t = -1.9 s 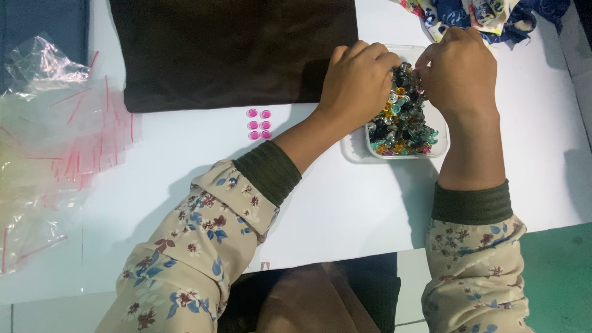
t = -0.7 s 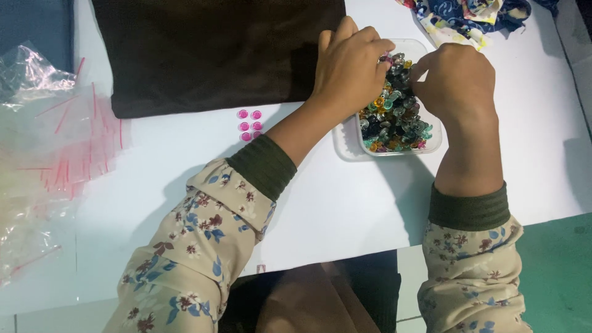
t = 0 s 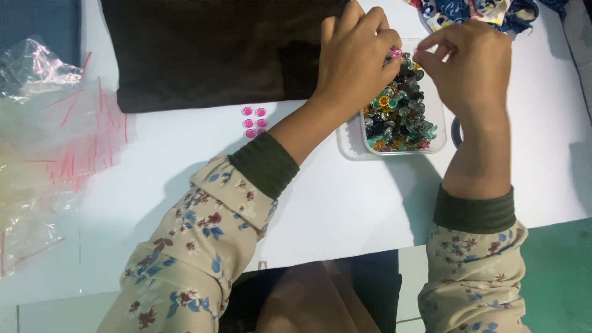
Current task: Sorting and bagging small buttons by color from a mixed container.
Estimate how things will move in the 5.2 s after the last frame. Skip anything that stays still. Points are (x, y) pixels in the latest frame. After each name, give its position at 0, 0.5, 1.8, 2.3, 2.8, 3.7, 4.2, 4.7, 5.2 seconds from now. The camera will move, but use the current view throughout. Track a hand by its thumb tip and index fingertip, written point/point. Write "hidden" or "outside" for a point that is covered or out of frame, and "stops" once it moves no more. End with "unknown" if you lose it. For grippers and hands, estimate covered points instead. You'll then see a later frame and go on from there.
small clear zip bag: hidden hidden hidden hidden (49, 111) (12, 89) (118, 126) (145, 142) (158, 171)
pink button: (394, 54) (264, 114) (267, 146) stops
pink button: hidden (275, 120) (262, 140) stops
left hand: (397, 52)/(394, 48) (265, 121)/(261, 115) (39, 114)/(40, 96) (40, 127)/(45, 97) (18, 106)/(34, 104) outside (118, 127)/(117, 121) (172, 128)/(146, 139) (169, 150)/(145, 158)
right hand: (417, 49)/(422, 51) (274, 123)/(274, 119) (99, 202)/(104, 207) (69, 105)/(57, 95) (54, 124)/(40, 98) (53, 96)/(22, 66) (136, 116)/(111, 91) (136, 130)/(127, 121) (143, 172)/(142, 157)

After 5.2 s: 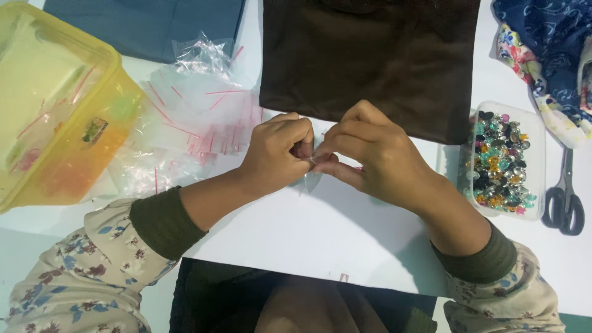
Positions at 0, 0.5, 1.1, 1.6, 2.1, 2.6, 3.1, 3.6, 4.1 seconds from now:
small clear zip bag: (311, 169) (319, 154) (321, 149) (319, 135) (330, 141) stops
pink button: (360, 133) (360, 133) (360, 133) (360, 133) (360, 133) (360, 133) (343, 138) (326, 143) (309, 148)
left hand: (307, 151)/(298, 154) (331, 173)/(343, 130) (335, 169)/(342, 131) (343, 159)/(339, 101) (355, 163)/(350, 107) (350, 157)/(346, 103) stops
right hand: (310, 168)/(319, 156) (336, 176)/(322, 152) (347, 170)/(334, 143) (369, 180)/(360, 178) (370, 151)/(367, 141) (369, 154)/(364, 146) (363, 153)/(362, 147) (369, 118)/(366, 102) (360, 131)/(361, 126)

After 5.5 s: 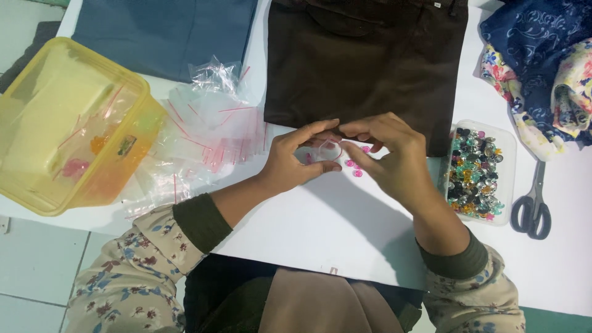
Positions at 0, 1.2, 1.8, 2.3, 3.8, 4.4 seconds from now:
right hand: (343, 146)/(343, 130) (347, 146)/(341, 127) (372, 149)/(371, 148) (341, 154)/(341, 142) (364, 151)/(358, 141) (359, 164)/(366, 160)

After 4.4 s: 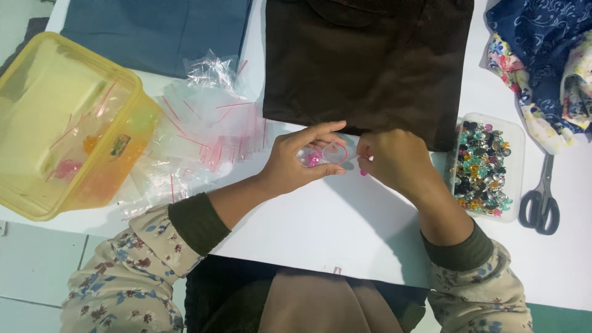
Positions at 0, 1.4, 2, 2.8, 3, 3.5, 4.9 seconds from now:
small clear zip bag: (326, 154) (326, 153) (322, 151) (338, 146) (333, 142) (328, 139) (52, 182)
pink button: (364, 172) (365, 158) hidden hidden hidden hidden hidden
left hand: (345, 170)/(344, 125) (344, 170)/(343, 123) (341, 158)/(339, 115) (329, 137)/(326, 114) (327, 133)/(323, 111) (330, 144)/(326, 128) outside
right hand: (361, 160)/(368, 156) (362, 165)/(369, 157) (329, 162)/(334, 149) (343, 137)/(347, 117) (347, 129)/(344, 122) (341, 123)/(344, 117) (84, 151)/(60, 156)

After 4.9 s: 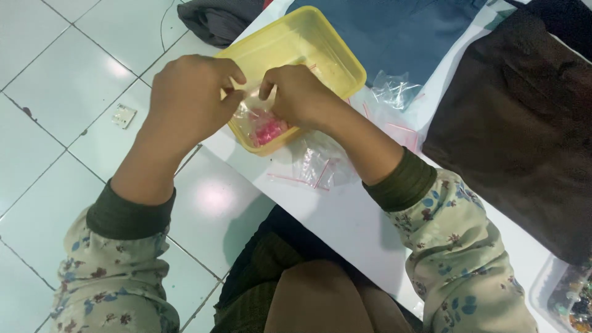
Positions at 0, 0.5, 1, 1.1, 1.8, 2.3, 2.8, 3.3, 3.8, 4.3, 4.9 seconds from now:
left hand: (233, 93)/(239, 84) (253, 106)/(258, 83) (234, 83)/(252, 78) (263, 83)/(276, 77) (515, 203)/(523, 216) (590, 305)/outside outside outside outside outside outside
right hand: (286, 108)/(265, 102) (275, 117)/(270, 113) (292, 111)/(298, 115) (305, 99)/(294, 100) (576, 236)/(581, 224) outside outside outside outside outside outside

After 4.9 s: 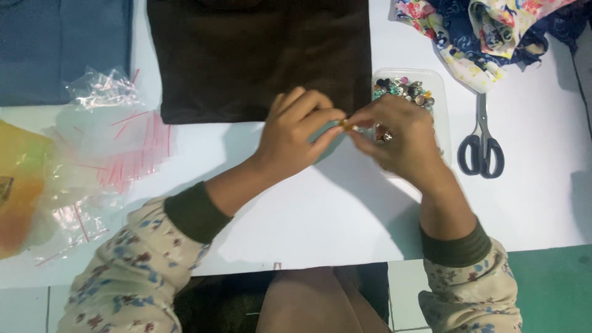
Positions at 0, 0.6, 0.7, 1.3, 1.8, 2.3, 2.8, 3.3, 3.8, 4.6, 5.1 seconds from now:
orange button: (343, 122) (266, 142) stops
orange button: (349, 127) (271, 140) stops
orange button: hidden hidden hidden hidden (391, 111) (392, 108) (393, 104) (266, 125) (261, 150) stops
orange button: hidden hidden hidden hidden hidden hidden hidden (296, 138) (273, 148) stops
left hand: (341, 126)/(342, 119) (260, 147)/(261, 141) (258, 149)/(259, 141) (298, 146)/(302, 139) (384, 113)/(385, 110) (389, 110)/(384, 115) (394, 106)/(385, 106) (261, 131)/(257, 130) (252, 155)/(252, 149) (300, 159)/(302, 150) (388, 146)/(389, 149)
right hand: (346, 134)/(349, 123) (271, 146)/(270, 139) (270, 146)/(269, 140) (338, 100)/(332, 99) (421, 104)/(419, 98) (416, 115)/(407, 113) (427, 100)/(423, 91) (291, 142)/(291, 136) (273, 153)/(266, 145) (361, 143)/(353, 130) (412, 156)/(407, 138)

